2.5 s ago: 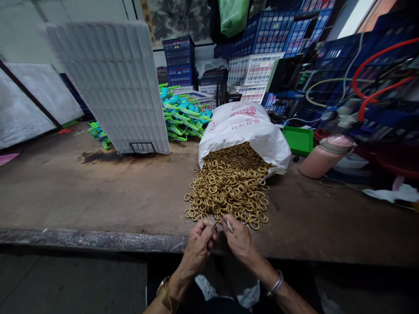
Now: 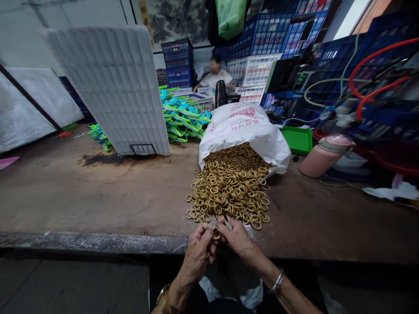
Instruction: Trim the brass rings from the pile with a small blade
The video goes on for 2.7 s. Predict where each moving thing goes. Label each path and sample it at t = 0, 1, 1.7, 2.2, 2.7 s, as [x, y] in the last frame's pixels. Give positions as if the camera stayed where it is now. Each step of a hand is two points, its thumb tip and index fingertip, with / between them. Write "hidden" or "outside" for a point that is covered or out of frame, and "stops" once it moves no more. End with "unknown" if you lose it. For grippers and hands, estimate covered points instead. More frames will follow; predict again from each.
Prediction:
small blade with white handle: [228, 224] [222, 234] [230, 221] [220, 217] [224, 216]
handful of brass rings: [215, 235] [213, 236] [206, 247] [203, 248] [203, 253]
right hand: [215, 223]/[220, 229] [229, 241]/[220, 238] [235, 224]/[232, 224] [230, 223]/[225, 217] [231, 218]/[227, 217]

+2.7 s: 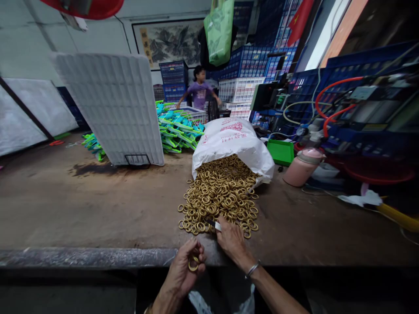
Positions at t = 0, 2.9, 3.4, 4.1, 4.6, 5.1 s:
small blade with white handle: [215, 225] hidden hidden [216, 227] [212, 245] [210, 245]
handful of brass rings: [194, 263] hidden hidden [206, 240] stops

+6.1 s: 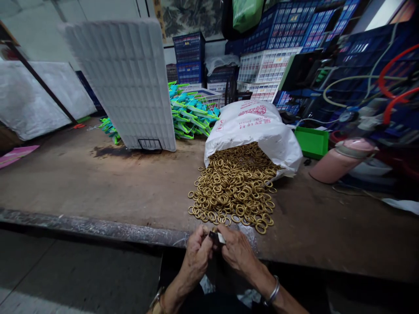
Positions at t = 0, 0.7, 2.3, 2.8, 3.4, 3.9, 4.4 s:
small blade with white handle: [219, 237] [230, 221] [238, 223] [240, 226] [243, 231] [234, 238] [238, 229]
handful of brass rings: [211, 234] [206, 253] hidden hidden [230, 233] [227, 237] [235, 248]
left hand: [213, 233]/[211, 242] [210, 235]/[213, 245] [236, 231]/[230, 226] unknown
right hand: [226, 244]/[216, 239] [237, 227]/[231, 223] [236, 224]/[235, 222] unknown

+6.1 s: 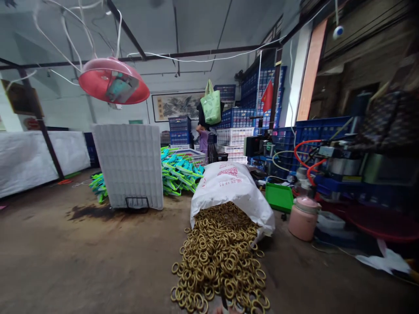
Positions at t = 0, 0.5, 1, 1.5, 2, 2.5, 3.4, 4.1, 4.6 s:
small blade with white handle: hidden hidden [226, 306] [223, 307] outside [223, 312] [210, 298] [225, 312] [225, 304]
handful of brass rings: hidden hidden hidden outside outside outside outside [203, 311] [202, 311]

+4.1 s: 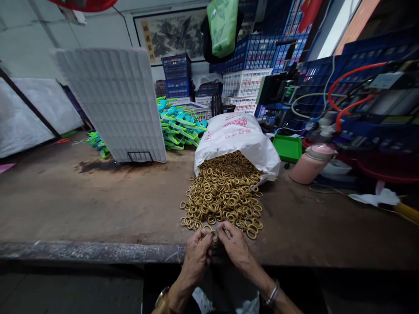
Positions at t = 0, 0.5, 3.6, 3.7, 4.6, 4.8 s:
small blade with white handle: [227, 232] [228, 228] [212, 237] stops
right hand: [217, 229]/[217, 234] [216, 229]/[219, 239] [223, 243]/[215, 230] stops

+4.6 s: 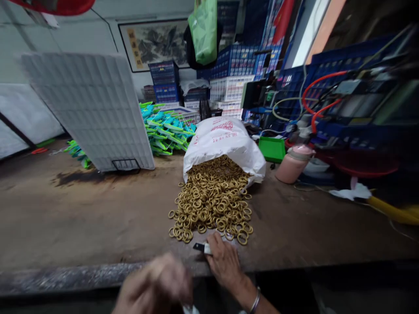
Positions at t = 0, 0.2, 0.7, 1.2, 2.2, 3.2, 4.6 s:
small blade with white handle: [204, 249] [204, 249] [207, 257] [208, 248] [202, 261] [195, 226] [212, 232]
brass ring: hidden hidden [197, 258] [196, 258] [193, 258] [181, 263] hidden
left hand: [163, 259]/[173, 259] [185, 251]/[187, 255] [198, 254]/[198, 265] [196, 260]/[198, 270] [192, 257]/[194, 267] [180, 259]/[182, 260] [198, 240]/[198, 244]
right hand: [212, 253]/[206, 241] [214, 252]/[208, 247] [203, 257]/[202, 259] [200, 249]/[203, 262] [210, 270]/[201, 269] [204, 230]/[197, 224] [201, 229]/[204, 239]

